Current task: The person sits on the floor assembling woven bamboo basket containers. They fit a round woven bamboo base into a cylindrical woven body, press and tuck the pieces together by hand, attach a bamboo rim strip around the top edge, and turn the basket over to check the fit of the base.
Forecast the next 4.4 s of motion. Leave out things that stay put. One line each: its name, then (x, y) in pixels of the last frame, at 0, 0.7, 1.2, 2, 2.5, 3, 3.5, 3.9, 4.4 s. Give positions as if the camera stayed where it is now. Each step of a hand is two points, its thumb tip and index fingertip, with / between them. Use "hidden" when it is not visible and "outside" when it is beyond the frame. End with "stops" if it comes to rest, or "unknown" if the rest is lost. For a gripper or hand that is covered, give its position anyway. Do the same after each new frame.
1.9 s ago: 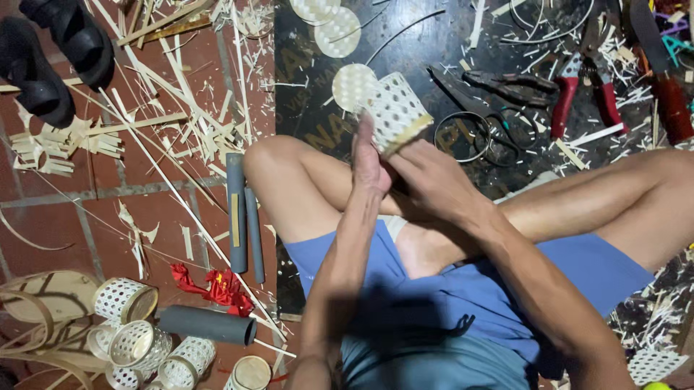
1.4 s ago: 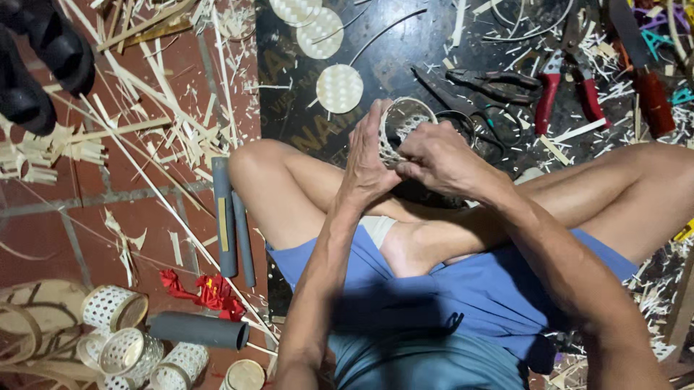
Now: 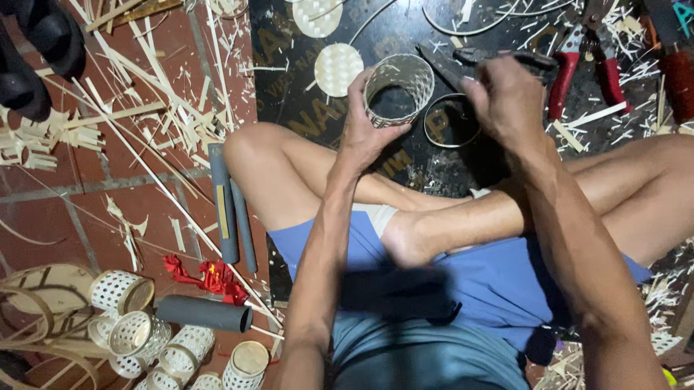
woven bamboo cylinder: (398, 91) (383, 96) (393, 85) (390, 106) (377, 94) (395, 107) (373, 106) (339, 93) (355, 96)
tan bamboo rim strip loop: (452, 120) (452, 120) (452, 120) (452, 120) (452, 120) (452, 120) (452, 120) (472, 143) (488, 138)
left hand: (409, 126)/(370, 69) (394, 127)/(377, 81) (409, 131)/(362, 54) (399, 153)/(358, 71) (387, 135)/(334, 56) (390, 132)/(373, 87) (363, 125)/(359, 100) (334, 121)/(318, 82) (349, 120)/(331, 84)
right hand: (462, 82)/(479, 74) (458, 72)/(447, 65) (433, 63)/(415, 53) (438, 100)/(407, 74) (423, 72)/(395, 62) (473, 107)/(484, 91) (452, 110)/(452, 97) (451, 113)/(453, 105) (430, 104)/(434, 95)

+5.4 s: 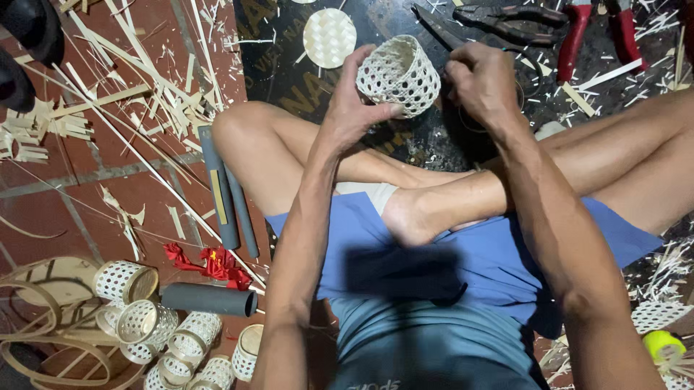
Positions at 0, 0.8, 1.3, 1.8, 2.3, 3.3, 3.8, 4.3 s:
woven bamboo cylinder: (398, 77) (418, 86) (417, 87) (412, 80) (407, 85) (408, 74) stops
tan bamboo rim strip loop: (490, 106) (506, 87) stops
left hand: (401, 111)/(374, 47) (396, 121)/(393, 50) (391, 126)/(394, 55) (383, 116)/(388, 44) (383, 107)/(387, 50) (382, 105)/(382, 40) (378, 114)/(384, 49) (380, 79)/(383, 64)
right hand: (447, 64)/(445, 60) (434, 103)/(432, 84) (428, 105)/(430, 83) (433, 102)/(435, 72) (425, 101)/(428, 72) (419, 90)/(420, 69) (417, 58)/(416, 48) (429, 56)/(424, 44)

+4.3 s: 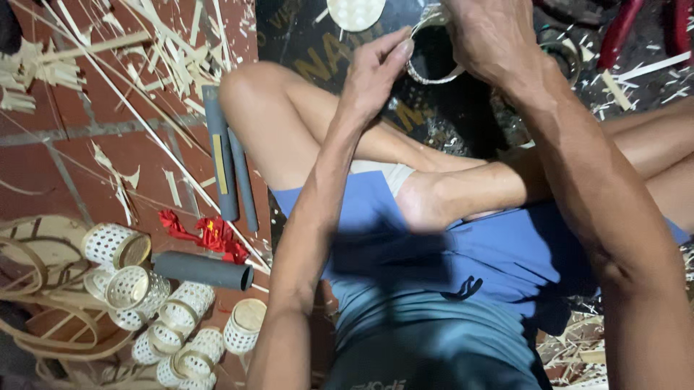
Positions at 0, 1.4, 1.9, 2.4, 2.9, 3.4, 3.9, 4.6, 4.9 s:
woven bamboo cylinder: (436, 49) (446, 40) stops
tan bamboo rim strip loop: (558, 67) (475, 48) (454, 55) (454, 51) (445, 46) stops
left hand: (408, 49)/(412, 33) (414, 42)/(414, 35) (415, 42)/(415, 33) (414, 42)/(414, 33) (405, 37)/(419, 30) (419, 47)/(418, 36) (412, 35)/(413, 7) (417, 23)/(426, 11) (412, 20)/(421, 7)
right hand: (466, 27)/(462, 13) (512, 28)/(506, 7) (495, 25)/(488, 11) (495, 24)/(491, 14) (479, 29)/(479, 2) (477, 17)/(472, 2) (463, 4)/(467, 1) outside outside

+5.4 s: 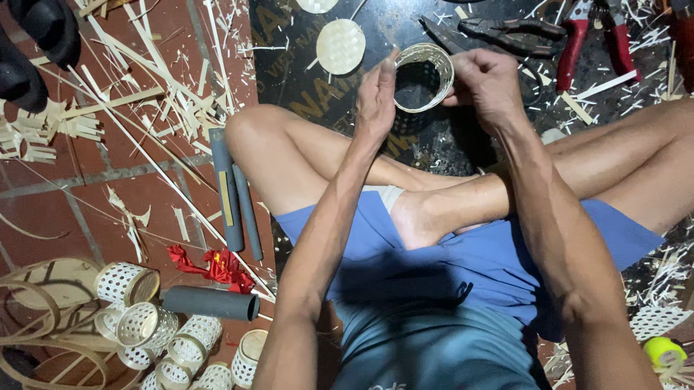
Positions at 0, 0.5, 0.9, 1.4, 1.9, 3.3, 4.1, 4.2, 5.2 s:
woven bamboo cylinder: (422, 78) (418, 76) (419, 75) (423, 80) (419, 78) (415, 80) (421, 96) (420, 96) (429, 85)
tan bamboo rim strip loop: (422, 80) (418, 79) (419, 78) (423, 82) (419, 80) (415, 77) (421, 94) (420, 94) (440, 89)
left hand: (387, 65)/(394, 53) (395, 91)/(385, 72) (407, 78)/(382, 37) (398, 69)/(397, 55) (398, 61)/(399, 38) (404, 49)/(401, 43) (398, 92)/(399, 85) (399, 88)/(397, 82) (414, 110)/(406, 73)
right hand: (457, 58)/(448, 61) (447, 76)/(450, 74) (443, 56)/(458, 18) (448, 71)/(447, 51) (436, 59)/(435, 46) (425, 45)/(433, 41) (439, 75)/(439, 67) (438, 76)/(439, 67) (452, 87)/(453, 66)

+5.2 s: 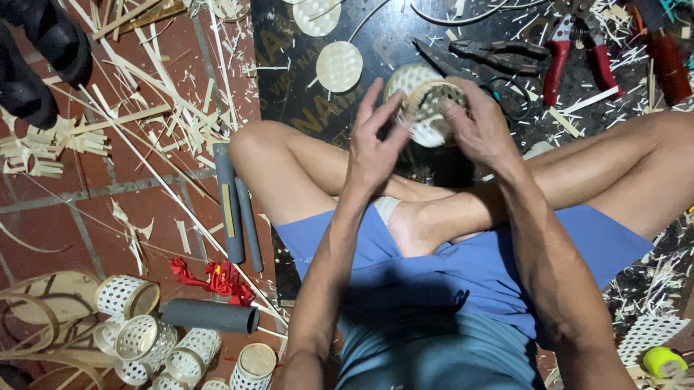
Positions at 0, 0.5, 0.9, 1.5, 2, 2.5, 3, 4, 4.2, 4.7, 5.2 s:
woven bamboo cylinder: (422, 103) (418, 97) stops
tan bamboo rim strip loop: (433, 106) (417, 90) (420, 79) (474, 149) (470, 176) (466, 172) (463, 138) (495, 162) (513, 170) (487, 188) (479, 192)
left hand: (409, 126)/(400, 92) (403, 95)/(395, 85) (409, 81)/(392, 61) (432, 147)/(444, 125) (443, 188)/(457, 175) (447, 191)/(455, 192) (453, 186)/(459, 174) (491, 204)/(494, 199) (498, 205)/(495, 191) (478, 222)/(482, 203) (473, 218)/(474, 201)
right hand: (444, 104)/(444, 85) (440, 86)/(441, 84) (443, 63)/(449, 61) (421, 121)/(428, 138) (503, 160)/(494, 156) (489, 146)/(479, 140) (467, 171)/(463, 168) (491, 202)/(484, 201) (505, 203)/(495, 207) (477, 213)/(478, 220) outside

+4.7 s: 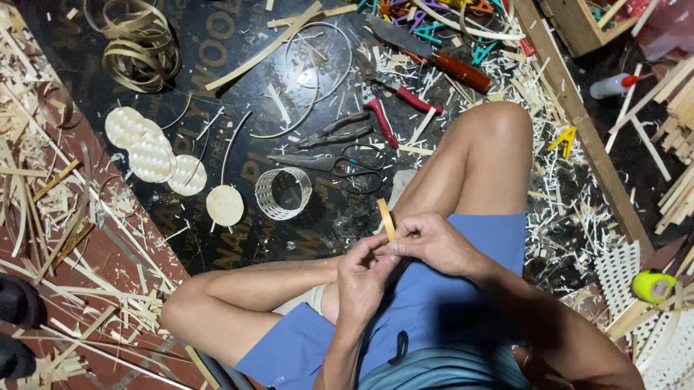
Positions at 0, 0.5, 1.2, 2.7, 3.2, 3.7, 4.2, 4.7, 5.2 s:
tan bamboo rim strip loop: (387, 222) (381, 230) (371, 194) (392, 204) (377, 200) (347, 182) (359, 169) (395, 167) (401, 184)
glue bottle with red cap: (614, 86) (614, 86) (626, 86) (485, 224) (527, 156) (641, 80) (617, 88) stops
yellow clothespin: (564, 141) (564, 141) (564, 141) (564, 141) (564, 141) (564, 141) (564, 141) (493, 175) (427, 217)
left hand: (395, 255)/(390, 237) (387, 255)/(383, 239) (383, 220)/(377, 203) (408, 240)/(404, 216) (390, 232)/(384, 208) (359, 208)/(351, 188) (368, 200)/(362, 185) (399, 207)/(398, 191) (400, 225)/(405, 203)
right hand: (392, 247)/(399, 251) (604, 133)/(603, 131) (607, 96)/(622, 80) (488, 243)/(466, 205) (524, 180)/(504, 139) (624, 80)/(650, 62) (589, 135)/(609, 134) (517, 190)/(508, 167) (448, 229)/(426, 203)

